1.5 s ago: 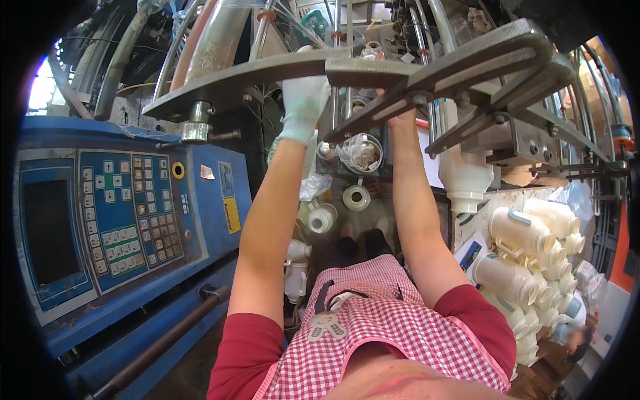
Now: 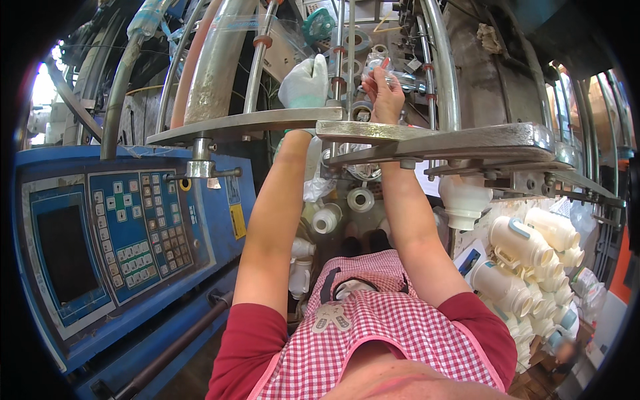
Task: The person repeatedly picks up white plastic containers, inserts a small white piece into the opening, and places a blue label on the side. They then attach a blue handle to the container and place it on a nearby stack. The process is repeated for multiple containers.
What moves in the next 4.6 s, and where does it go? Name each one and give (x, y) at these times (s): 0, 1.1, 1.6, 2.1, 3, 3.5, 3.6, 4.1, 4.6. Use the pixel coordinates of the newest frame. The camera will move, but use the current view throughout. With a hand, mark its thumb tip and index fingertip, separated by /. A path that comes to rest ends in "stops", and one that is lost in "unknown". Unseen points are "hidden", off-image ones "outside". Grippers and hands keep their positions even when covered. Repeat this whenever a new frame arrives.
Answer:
metal crank handle: (204, 169) (204, 169) (209, 160) (208, 154) (203, 160) (202, 166) stops
left hand: (321, 55)/(319, 71) (249, 174)/(192, 152) (239, 155)/(192, 144) (172, 149)/(205, 138) (221, 147)/(193, 143) (153, 168)/(201, 141) (155, 174)/(204, 146) (226, 188)/(200, 179) (204, 161)/(196, 153)
right hand: (379, 67)/(375, 70) (378, 67)/(375, 66) (377, 61)/(368, 61) (373, 56)/(362, 55) (376, 60)/(359, 59) (363, 60)/(348, 57) (363, 65)/(347, 61) (358, 66)/(346, 69) (370, 66)/(352, 66)

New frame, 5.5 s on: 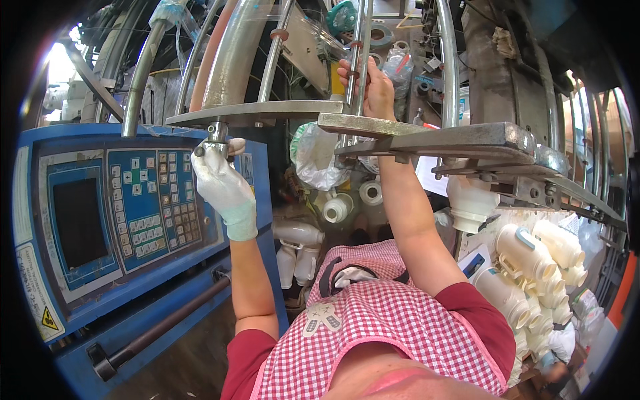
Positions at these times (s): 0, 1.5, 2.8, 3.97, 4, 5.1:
metal crank handle: (214, 146) (207, 113) (204, 103) (209, 112) (210, 111) (208, 100)
left hand: (205, 143)/(222, 139) (224, 116)/(196, 100) (217, 101)/(196, 89) (175, 113)/(220, 90) (174, 114)/(220, 89) (169, 106)/(214, 78)
right hand: (373, 58)/(352, 60) (406, 254)/(405, 253) (396, 263)/(395, 261) (404, 253)/(402, 251) stops

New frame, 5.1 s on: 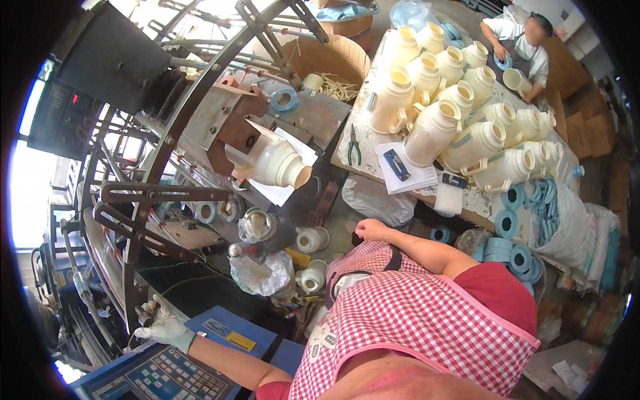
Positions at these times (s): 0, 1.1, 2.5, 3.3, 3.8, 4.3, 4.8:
white plastic container: (274, 162) (274, 162) (261, 168) hidden hidden hidden (295, 191)
left hand: (135, 334)/(136, 302) (375, 320)/(375, 317) (354, 257)/(350, 257) (354, 260)/(350, 259) (354, 259)/(351, 258) (355, 259)/(351, 258) (316, 229)/(303, 228)
right hand: (355, 232)/(356, 233) (406, 262)/(407, 257) (276, 151)/(261, 162) unknown

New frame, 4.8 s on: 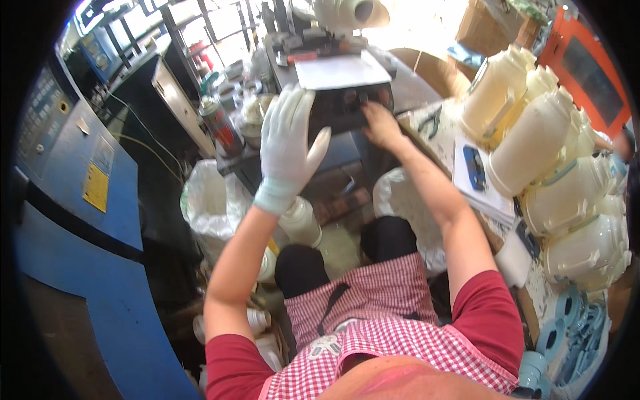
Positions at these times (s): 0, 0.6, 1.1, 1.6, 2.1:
white plastic container: (348, 12) (343, 4) (338, 5) (351, 5) (394, 18)
left hand: (324, 131)/(311, 92) (355, 26)/outside (356, 24)/outside (368, 10)/outside (382, 66)/(374, 34)
right hand: (364, 128)/(363, 108) (348, 128)/(349, 119) (352, 126)/(349, 121) (358, 126)/(356, 118) (540, 242)/(541, 238)

